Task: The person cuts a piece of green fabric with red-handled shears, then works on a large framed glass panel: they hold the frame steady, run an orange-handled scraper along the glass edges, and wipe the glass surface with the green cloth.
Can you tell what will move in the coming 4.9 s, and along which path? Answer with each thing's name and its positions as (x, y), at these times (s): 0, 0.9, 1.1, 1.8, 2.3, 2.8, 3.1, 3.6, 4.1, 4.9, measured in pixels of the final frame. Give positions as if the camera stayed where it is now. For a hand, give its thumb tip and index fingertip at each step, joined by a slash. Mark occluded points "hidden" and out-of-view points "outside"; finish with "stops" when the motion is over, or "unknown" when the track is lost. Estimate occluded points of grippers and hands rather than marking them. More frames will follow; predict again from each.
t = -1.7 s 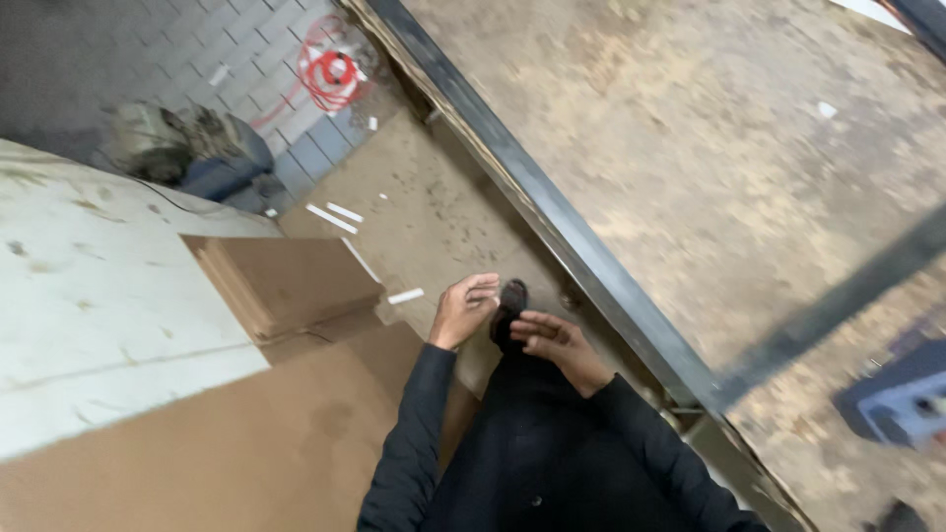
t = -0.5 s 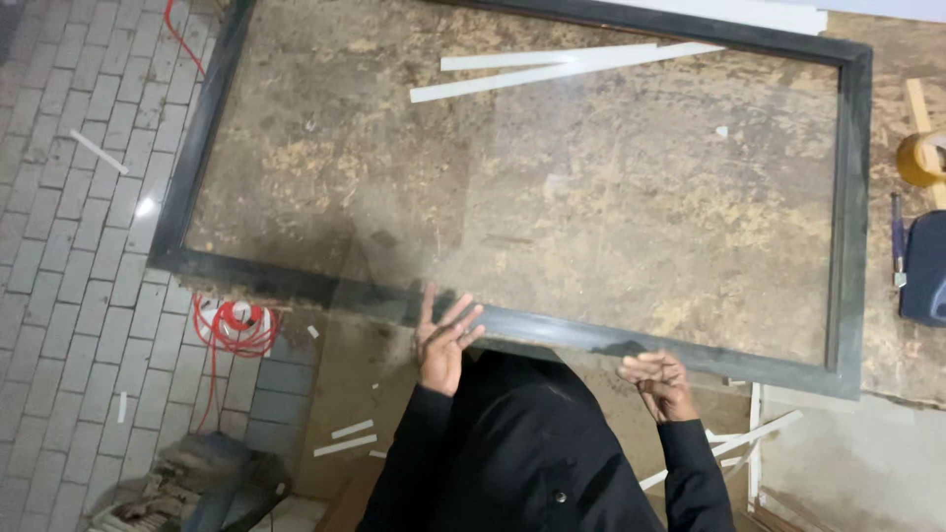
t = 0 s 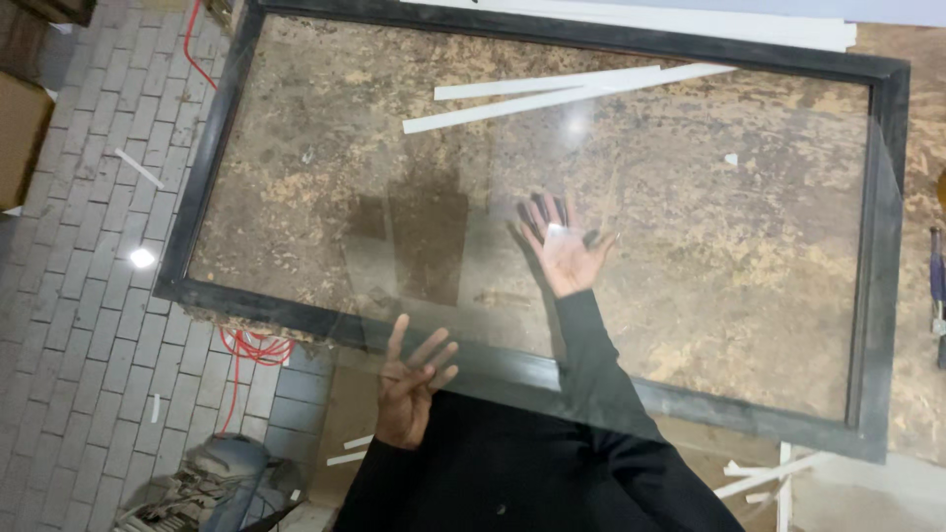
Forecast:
large clear glass pane: (525, 222) (530, 236) (530, 236) (526, 218) (524, 219) (513, 192) (517, 201) (522, 196) (526, 196) (536, 195)
left hand: (429, 366)/(403, 317) (431, 370)/(403, 317) (434, 369)/(406, 315) (433, 328)/(407, 276) (428, 328)/(403, 276) (415, 331)/(393, 286) (413, 336)/(392, 291) (422, 332)/(400, 286) (427, 332)/(403, 285) (439, 339)/(429, 319)
right hand: (627, 234)/(568, 193) (637, 200)/(587, 150) (640, 197)/(589, 145) (654, 172)/(604, 115) (645, 172)/(596, 115) (637, 179)/(593, 118) (631, 174)/(586, 113) (632, 174)/(586, 115) (637, 166)/(585, 115) (650, 379)/(602, 342)

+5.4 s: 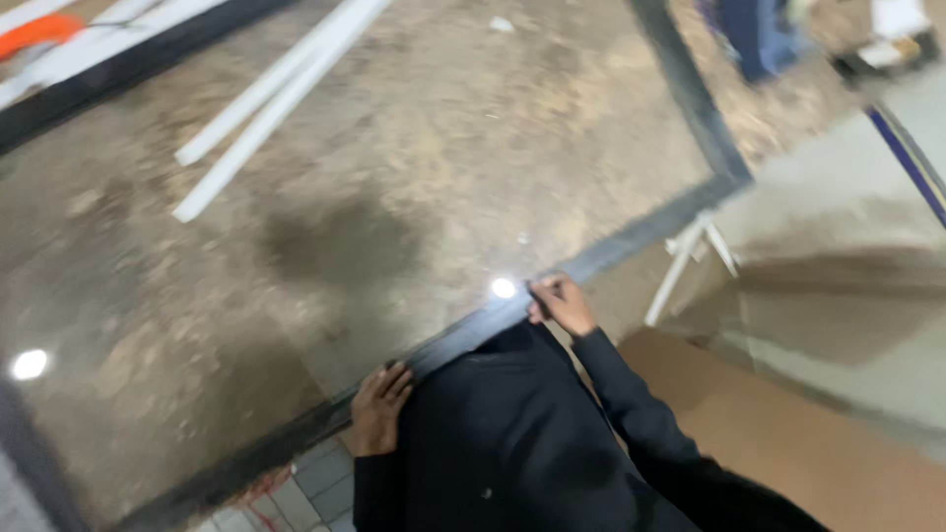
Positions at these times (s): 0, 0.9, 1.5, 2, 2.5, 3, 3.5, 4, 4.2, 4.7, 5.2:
large clear glass pane: (325, 192) (333, 196) (356, 196) (385, 215) (392, 230) (395, 234) (372, 205) (391, 170) (379, 178) (380, 166) (389, 155)
left hand: (379, 376)/(387, 363) (371, 382)/(392, 373) (358, 377)/(375, 373) (395, 386)/(364, 358) (411, 354)/(385, 324) (408, 392)/(357, 363) (399, 392)/(372, 375) (393, 397)/(366, 378) (393, 396)/(364, 373) (401, 394)/(375, 376) (408, 396)/(381, 378)
right hand: (536, 285)/(540, 289) (531, 285)/(550, 294) (535, 285)/(551, 293) (513, 324)/(532, 284) (512, 328)/(508, 308) (517, 328)/(520, 295) (527, 317)/(525, 286) (519, 320)/(514, 289) (515, 319)/(516, 287) (523, 319)/(521, 286) (527, 322)/(525, 289)

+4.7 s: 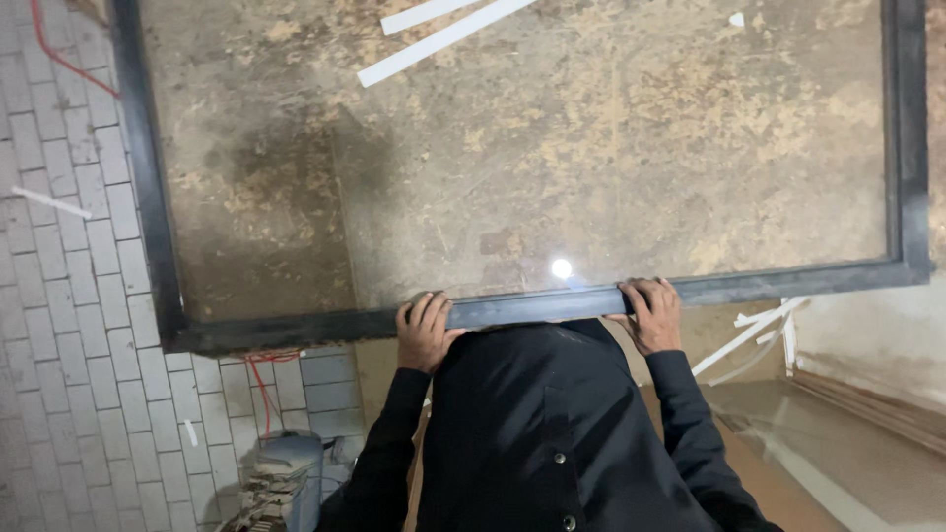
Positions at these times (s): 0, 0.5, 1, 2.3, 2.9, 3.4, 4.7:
large clear glass pane: (517, 118) (529, 111) (525, 110) (505, 136) stops
red air hose: (266, 366) (266, 366) (266, 366) (266, 366) (266, 366) (266, 366) (172, 122)
left hand: (463, 331)/(448, 303) (468, 335)/(451, 307) (459, 335)/(444, 308) (263, 386)/(247, 374) (122, 179)/(92, 141) (27, 4)/outside outside
right hand: (607, 317)/(623, 285) (612, 321)/(626, 289) (604, 322)/(620, 291) (425, 250)/(418, 228) (252, 84)/(223, 40) outside outside

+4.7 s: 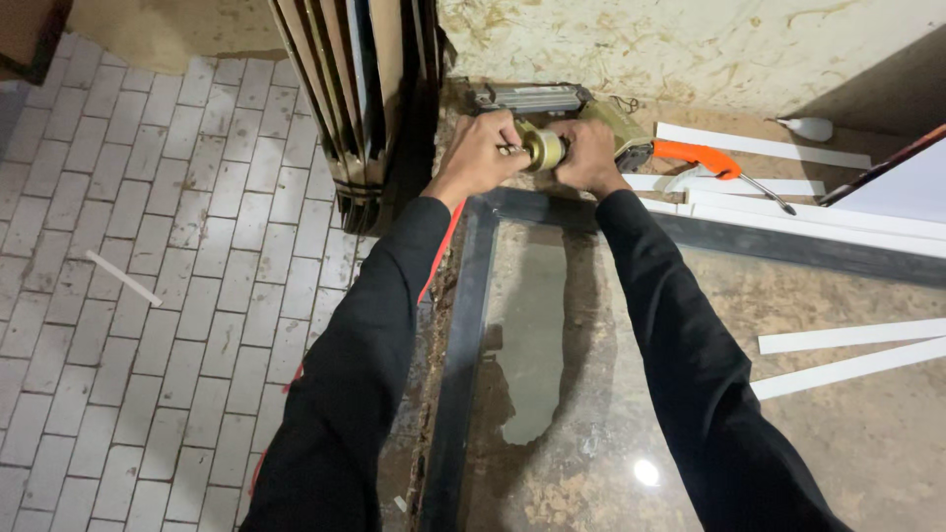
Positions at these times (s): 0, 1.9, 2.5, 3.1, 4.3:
orange-handled air blow gun: (699, 157) (707, 146) outside outside outside
red air hose: (440, 251) outside outside outside outside
olive pneumatic nail gun: (579, 133) (545, 152) (545, 152) hidden hidden
left hand: (529, 151)/(512, 143) outside outside outside outside
right hand: (535, 156)/(533, 124) (701, 187)/(720, 160) outside outside outside

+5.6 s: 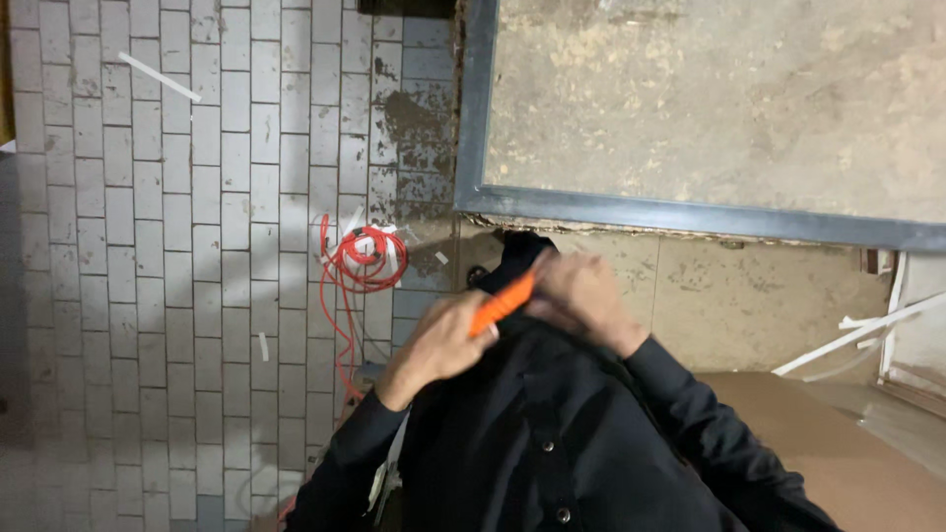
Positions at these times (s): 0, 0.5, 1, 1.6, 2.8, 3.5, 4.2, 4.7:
orange-handled air blow gun: (503, 303) (448, 309) (374, 223) outside (470, 80) outside hidden hidden
red air hose: (367, 260) (371, 255) (399, 250) (399, 194) (442, 159) (417, 158) outside outside
left hand: (494, 330)/(482, 310) (434, 314)/(415, 323) (368, 243)/(344, 238) outside (456, 88)/(415, 86) outside outside unknown
right hand: (542, 299)/(546, 269) (617, 251)/(650, 207) (642, 249)/(672, 205) (634, 251)/(674, 213) (631, 258)/(679, 218) (630, 258)/(681, 218) (859, 264)/(912, 248) outside

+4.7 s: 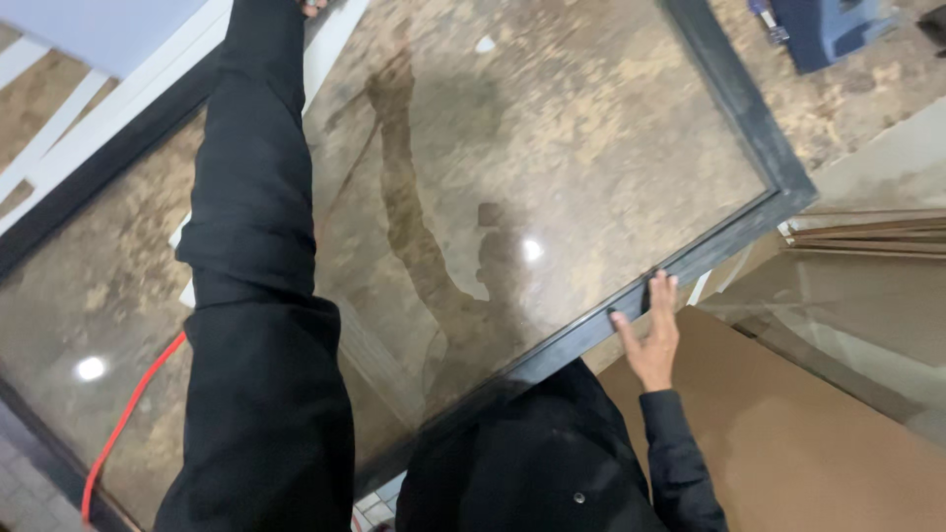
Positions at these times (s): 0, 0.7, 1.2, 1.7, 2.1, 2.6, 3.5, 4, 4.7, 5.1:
orange-handled air blow gun: hidden hidden outside (624, 145) (489, 273) (373, 390) outside outside outside (126, 512)
red air hose: (91, 422) (191, 270) (239, 298) (196, 403) (161, 488) outside outside outside outside outside
right hand: (614, 315)/(654, 279) (615, 299)/(665, 258) (607, 298)/(659, 257) (631, 299)/(700, 260) (624, 310)/(685, 263) (562, 353)/(580, 306) (496, 380)/(480, 338) (490, 378)/(459, 343) (473, 374)/(456, 335) (473, 358)/(472, 317)

